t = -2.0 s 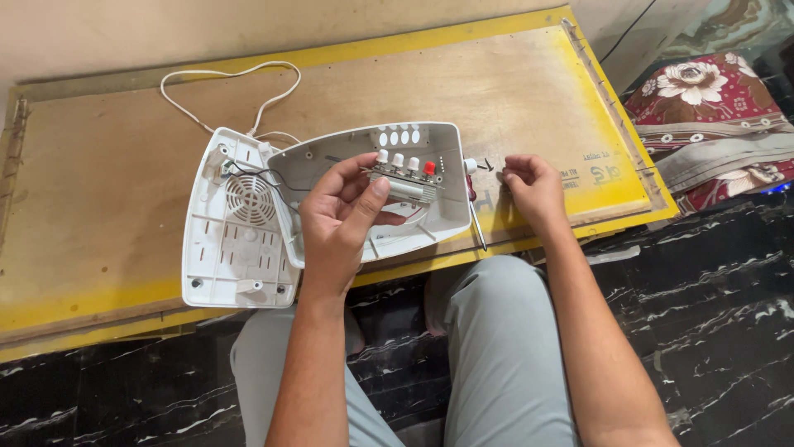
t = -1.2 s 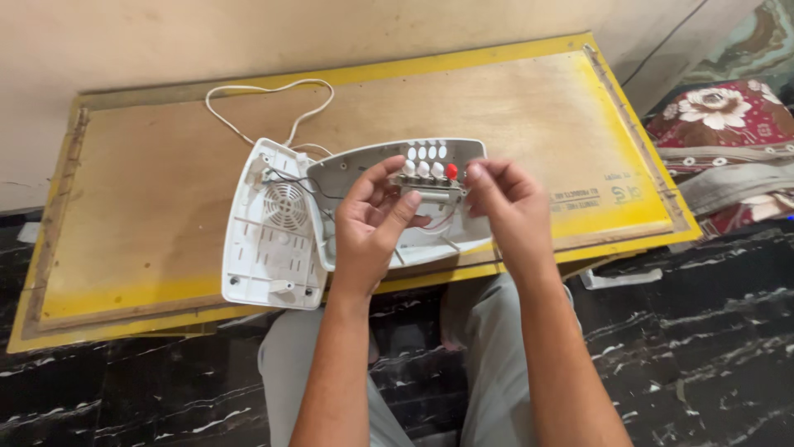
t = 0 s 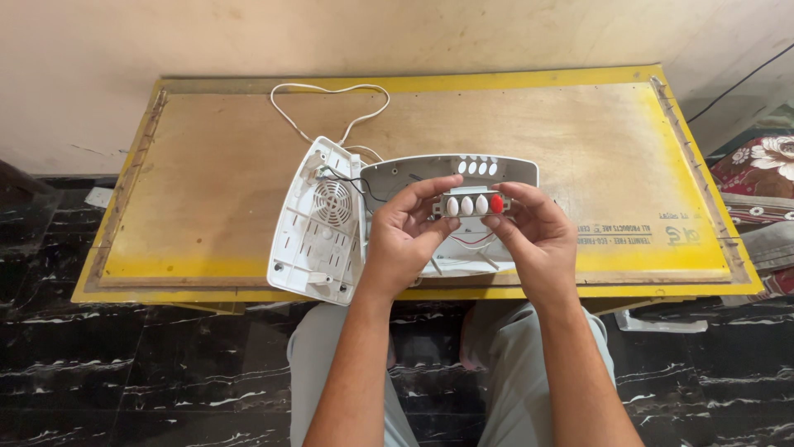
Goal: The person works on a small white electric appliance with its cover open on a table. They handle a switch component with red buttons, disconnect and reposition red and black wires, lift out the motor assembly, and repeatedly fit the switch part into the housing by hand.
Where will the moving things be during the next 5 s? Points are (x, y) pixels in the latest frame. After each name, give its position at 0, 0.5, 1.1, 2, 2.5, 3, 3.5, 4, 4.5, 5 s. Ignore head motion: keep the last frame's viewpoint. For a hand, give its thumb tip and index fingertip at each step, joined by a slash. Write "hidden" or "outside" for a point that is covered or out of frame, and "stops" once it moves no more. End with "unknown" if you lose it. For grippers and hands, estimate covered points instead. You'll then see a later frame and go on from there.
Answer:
left hand: (456, 222)/(455, 183) (465, 226)/(461, 186) (471, 229)/(461, 173) (475, 237)/(456, 199) (465, 226)/(448, 183) (468, 229)/(452, 193) (460, 217)/(446, 193) (465, 208)/(453, 202) (466, 211)/(454, 200) (464, 217)/(448, 186)
right hand: (492, 220)/(504, 184) (497, 216)/(504, 182) (504, 214)/(504, 188) (520, 216)/(507, 195) (490, 221)/(499, 207) (495, 217)/(500, 217) (479, 231)/(495, 211) (468, 240)/(499, 210) (472, 235)/(497, 204) (505, 222)/(505, 200)

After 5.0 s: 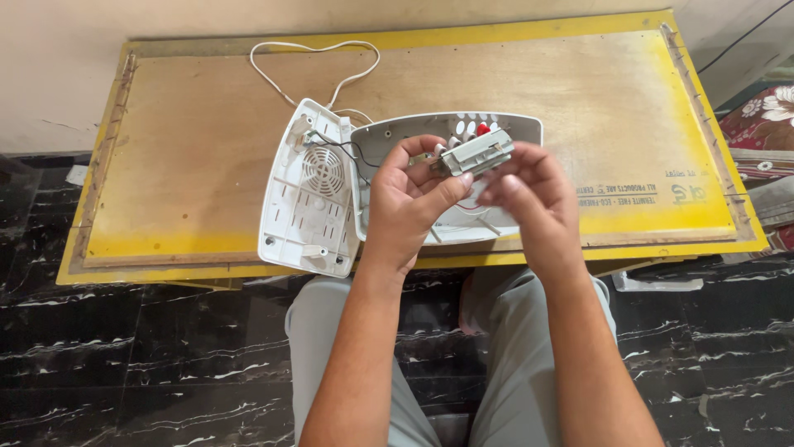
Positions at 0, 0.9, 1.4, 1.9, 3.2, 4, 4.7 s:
push-button switch assembly with red and white buttons: (476, 153) (475, 167) (483, 173) (461, 159) (471, 162) (488, 167) (490, 167)
left hand: (464, 178)/(445, 145) (479, 180)/(479, 150) (492, 187)/(490, 155) (468, 167)/(468, 143) (485, 175)/(467, 141) (497, 185)/(473, 149) (498, 186)/(476, 149)
right hand: (507, 182)/(506, 158) (499, 191)/(479, 188) (503, 190)/(485, 186) (510, 192)/(484, 189) (485, 184)/(469, 185) (498, 184)/(487, 163) (500, 186)/(490, 164)

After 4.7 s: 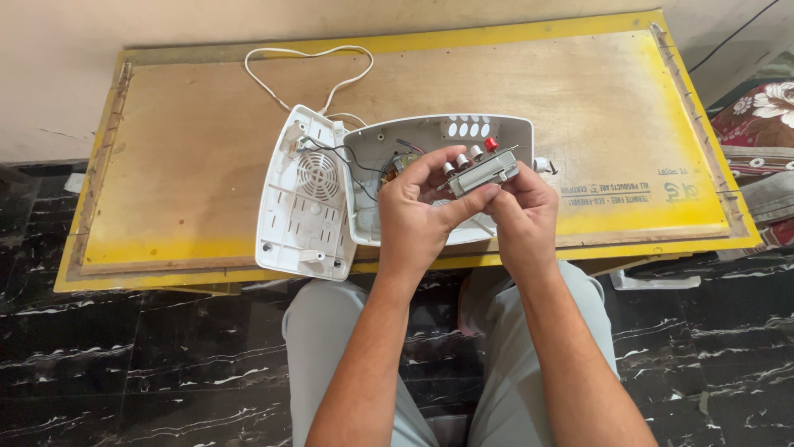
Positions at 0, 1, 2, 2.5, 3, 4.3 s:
push-button switch assembly with red and white buttons: (481, 169) (455, 157) (466, 158) (477, 164) (479, 165) (469, 192)
left hand: (489, 188)/(468, 152) (436, 161)/(438, 156) (464, 175)/(449, 154) (477, 184)/(460, 156) (477, 185)/(463, 156) (447, 165)/(461, 170)
right hand: (493, 187)/(482, 166) (474, 190)/(465, 166) (467, 190)/(468, 172) (484, 191)/(486, 175) (484, 189)/(485, 175) (482, 216)/(485, 173)

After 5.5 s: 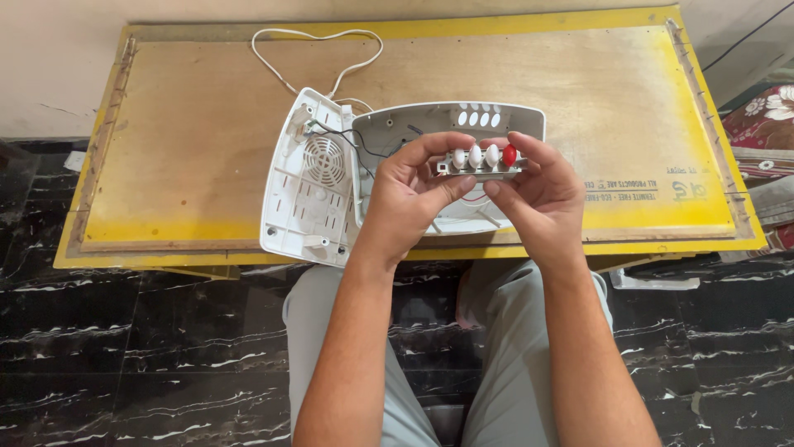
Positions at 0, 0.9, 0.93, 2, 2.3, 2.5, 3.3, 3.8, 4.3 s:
push-button switch assembly with red and white buttons: (481, 160) (488, 157) (488, 158) (398, 121) (395, 124) (399, 125) (419, 125) (422, 128) (458, 133)
red wire with blue-sleeved end: (416, 130) (416, 130) (416, 130) (416, 130) (416, 130) (437, 156) (468, 144) (480, 161) (477, 157)
left hand: (472, 184)/(470, 143) (458, 163)/(463, 125) (458, 163)/(463, 127) (382, 140)/(377, 110) (379, 143)/(375, 112) (386, 144)/(380, 113) (407, 142)/(400, 116) (407, 147)/(411, 127) (465, 160)/(469, 144)
right hand: (489, 186)/(510, 134) (482, 183)/(499, 138) (484, 182)/(500, 136) (531, 161)/(527, 162) (461, 184)/(456, 171) (444, 189)/(436, 172) (485, 161)/(469, 152) (487, 168)/(484, 152) (483, 172)/(478, 159)

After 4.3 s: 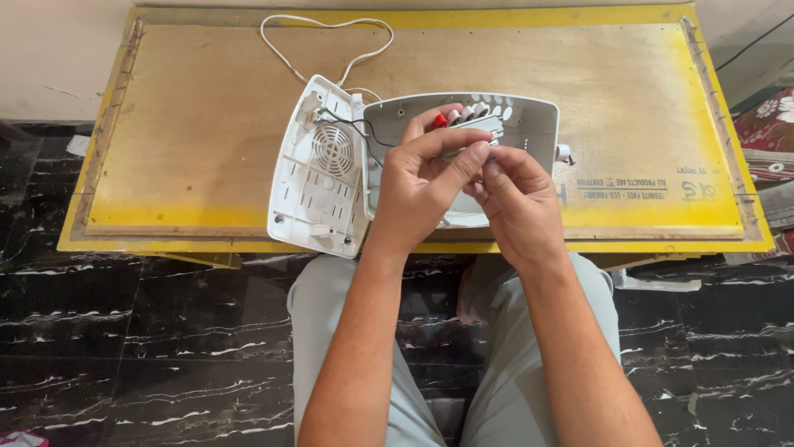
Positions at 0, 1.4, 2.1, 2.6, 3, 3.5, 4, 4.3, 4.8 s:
push-button switch assembly with red and white buttons: (471, 125) (447, 137) (456, 141) (423, 119) (442, 128) (454, 130) (463, 133) (462, 133) (471, 139)
red wire with blue-sleeved end: (493, 149) (477, 153) (482, 158) (480, 163) (485, 157) (452, 175) (459, 173) stops
left hand: (478, 153)/(482, 136) (466, 152)/(467, 139) (481, 174)/(478, 153) (414, 127)/(422, 98) (433, 130)/(436, 104) (445, 138)/(437, 95) (456, 142)/(450, 105) (453, 141)/(450, 107) (456, 141)/(458, 110)
right hand: (494, 166)/(489, 153) (482, 171)/(479, 159) (483, 169)/(490, 163) (492, 169)/(488, 152) (489, 164)/(484, 156) (463, 178)/(461, 184) stops

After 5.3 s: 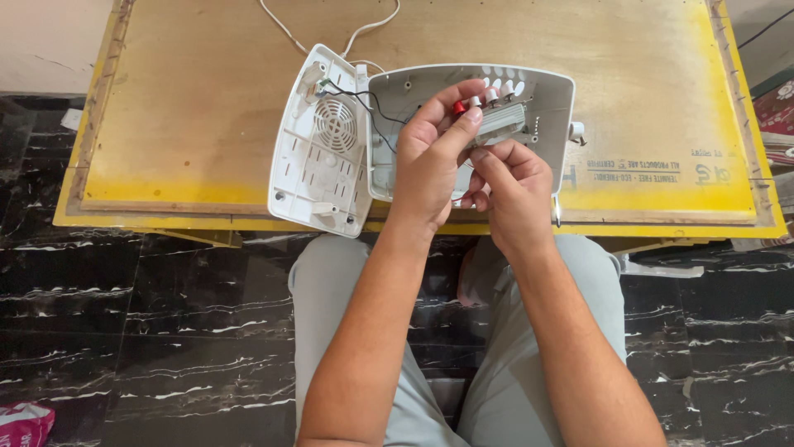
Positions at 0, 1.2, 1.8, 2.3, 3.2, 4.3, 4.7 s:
push-button switch assembly with red and white buttons: (494, 118) (468, 102) (481, 106) (482, 108) (487, 111) (482, 104) (430, 94)
red wire with blue-sleeved end: (475, 149) (465, 152) (469, 147) (472, 144) (471, 150) (466, 141) (436, 145)
left hand: (472, 112)/(480, 88) (443, 97)/(442, 73) (460, 100)/(462, 80) (459, 101)/(463, 83) (466, 104)/(469, 82) (454, 108)/(451, 81) (398, 110)/(408, 76)
right hand: (480, 153)/(477, 162) (480, 150)/(464, 159) (483, 145)/(466, 154) (486, 143)/(464, 152) (483, 152)/(470, 156) (481, 148)/(466, 159) (583, 119)/(555, 138)

